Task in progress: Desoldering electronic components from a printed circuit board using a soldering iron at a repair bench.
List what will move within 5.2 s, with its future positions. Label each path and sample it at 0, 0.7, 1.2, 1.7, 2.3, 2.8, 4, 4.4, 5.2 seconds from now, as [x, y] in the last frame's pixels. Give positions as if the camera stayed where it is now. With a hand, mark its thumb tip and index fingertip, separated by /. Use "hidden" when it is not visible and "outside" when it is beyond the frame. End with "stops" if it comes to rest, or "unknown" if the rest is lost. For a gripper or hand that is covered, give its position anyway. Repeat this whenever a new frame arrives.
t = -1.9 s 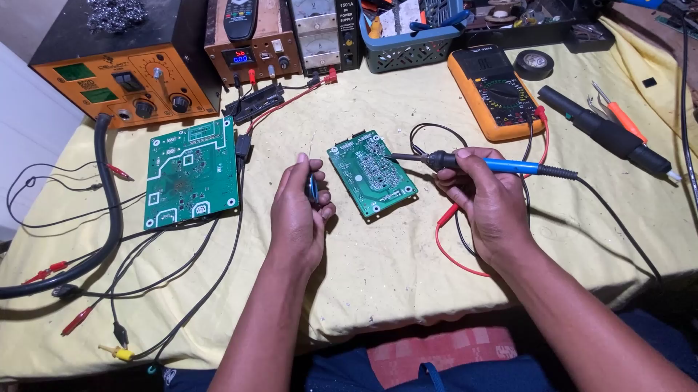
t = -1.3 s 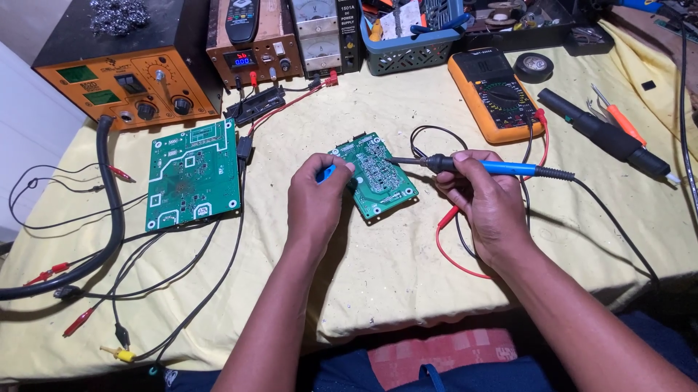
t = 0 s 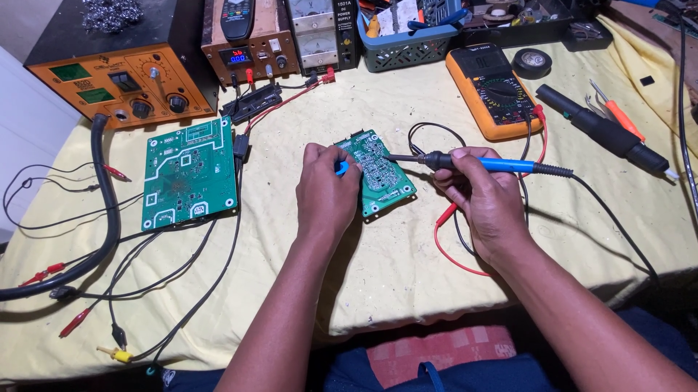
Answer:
small blue spool of desoldering wick: [340, 168] [301, 186] [305, 187] [306, 187] [310, 188] [311, 189] [316, 189] stops
left hand: [355, 166]/[355, 168] [310, 173]/[319, 178] [313, 173]/[321, 179] [315, 173]/[323, 178] [320, 173]/[325, 177] [321, 173]/[327, 176] [327, 176]/[332, 179] stops

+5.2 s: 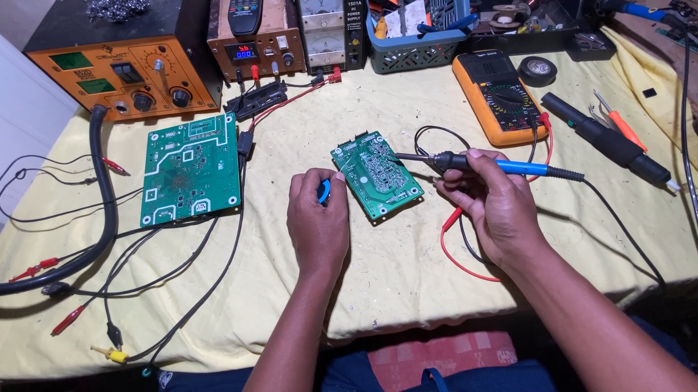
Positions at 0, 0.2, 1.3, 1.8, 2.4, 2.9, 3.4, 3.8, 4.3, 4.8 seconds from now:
small blue spool of desoldering wick: [324, 191] [325, 191] [341, 178] [342, 181] [347, 180] [348, 181] [348, 181] [349, 181] [324, 185] [320, 189]
left hand: [336, 177]/[340, 181] [339, 178]/[342, 181] [356, 180]/[356, 180] [357, 185]/[357, 182] [358, 185]/[359, 182] [360, 185]/[361, 182] [360, 184]/[360, 183] [360, 183]/[358, 184] [343, 178]/[340, 181] [342, 181]/[340, 184]
right hand: [471, 152]/[463, 156] [469, 153]/[462, 156] [458, 158]/[455, 157] stops

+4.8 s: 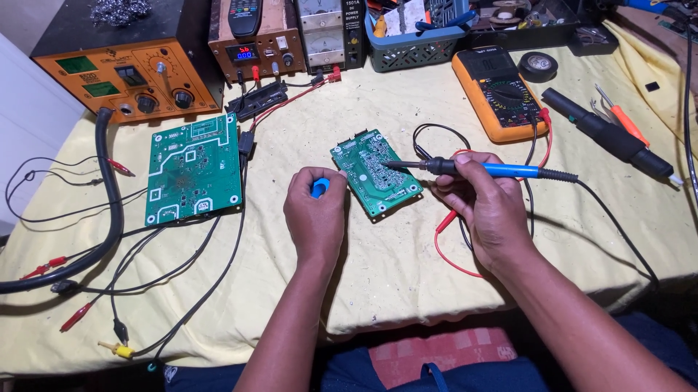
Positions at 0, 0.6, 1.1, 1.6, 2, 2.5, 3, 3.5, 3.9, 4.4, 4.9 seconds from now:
small blue spool of desoldering wick: [320, 187] [342, 174] [344, 172] [345, 174] [346, 172] [329, 174] [323, 177] [342, 174] [348, 172] [345, 167] [318, 181]
left hand: [341, 179]/[339, 183] [355, 177]/[356, 176] [355, 177]/[357, 175] [357, 180]/[359, 179] [357, 179]/[358, 178] [348, 172]/[348, 174] [343, 174]/[341, 176] [354, 181]/[357, 182] [356, 179]/[362, 180] [354, 173]/[357, 175] [338, 176]/[338, 178]

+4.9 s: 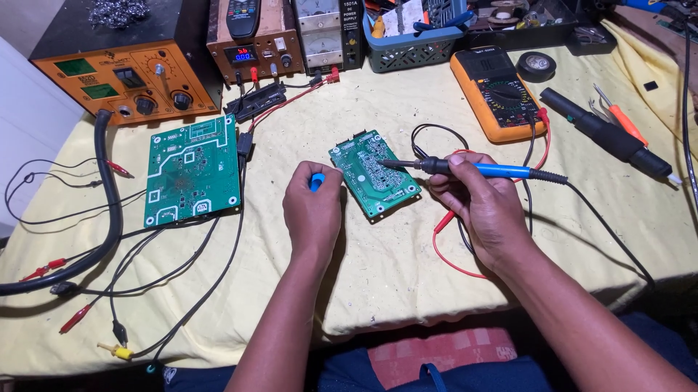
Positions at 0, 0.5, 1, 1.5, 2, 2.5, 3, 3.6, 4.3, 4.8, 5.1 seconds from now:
small blue spool of desoldering wick: [316, 182] [320, 182] [322, 183] [328, 178] [322, 180] [320, 187] [321, 187] [326, 189] stops
left hand: [336, 177]/[336, 179] [343, 178]/[341, 177] [346, 180]/[346, 178] [348, 180]/[349, 179] [344, 185]/[344, 182] [345, 185]/[342, 184] [345, 184]/[343, 185] stops

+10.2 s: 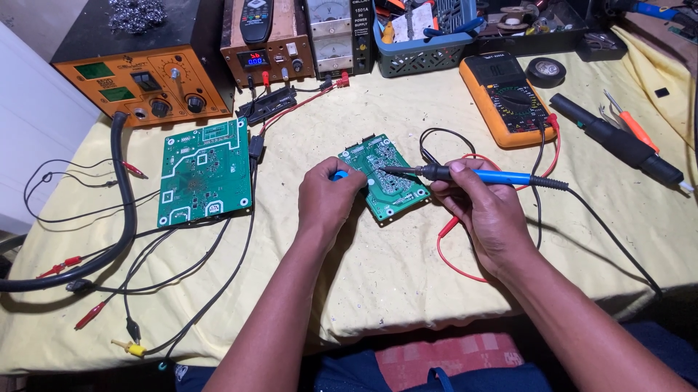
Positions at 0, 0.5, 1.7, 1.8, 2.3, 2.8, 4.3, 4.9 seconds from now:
small blue spool of desoldering wick: [340, 175] [342, 175] [322, 190] [323, 190] [326, 191] [330, 190] [332, 184] [333, 179]
left hand: [359, 187]/[360, 182] [360, 184]/[360, 181] [348, 182]/[346, 181] [350, 183]/[347, 181] [352, 187]/[350, 184] [352, 184]/[345, 180] [355, 179]/[353, 181] [352, 182]/[353, 181]

